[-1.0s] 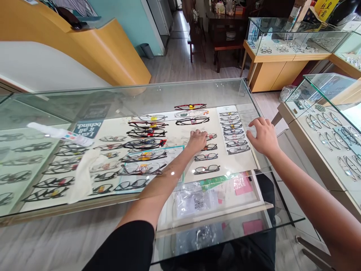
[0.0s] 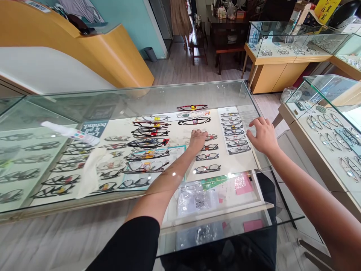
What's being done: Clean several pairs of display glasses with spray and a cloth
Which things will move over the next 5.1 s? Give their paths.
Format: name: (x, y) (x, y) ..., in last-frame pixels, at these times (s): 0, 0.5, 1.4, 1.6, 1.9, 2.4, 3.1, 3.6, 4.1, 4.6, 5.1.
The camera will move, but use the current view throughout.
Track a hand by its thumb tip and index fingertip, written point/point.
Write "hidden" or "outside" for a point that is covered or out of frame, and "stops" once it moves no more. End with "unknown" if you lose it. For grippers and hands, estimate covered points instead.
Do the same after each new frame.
black-framed glasses: (194, 120) (194, 120) (194, 120) (194, 120) (194, 120) (194, 120) (198, 119) (234, 227) (216, 166) (202, 129) (207, 130)
left hand: (208, 139)/(207, 134) (209, 143)/(208, 138) (209, 148)/(209, 152) (215, 169)/(214, 174) (221, 202)/(219, 208) (195, 116)/(190, 116) (196, 119)/(195, 119) (225, 218)/(221, 217) (213, 164)/(214, 165) (200, 131)/(199, 130) (205, 130)/(206, 131)

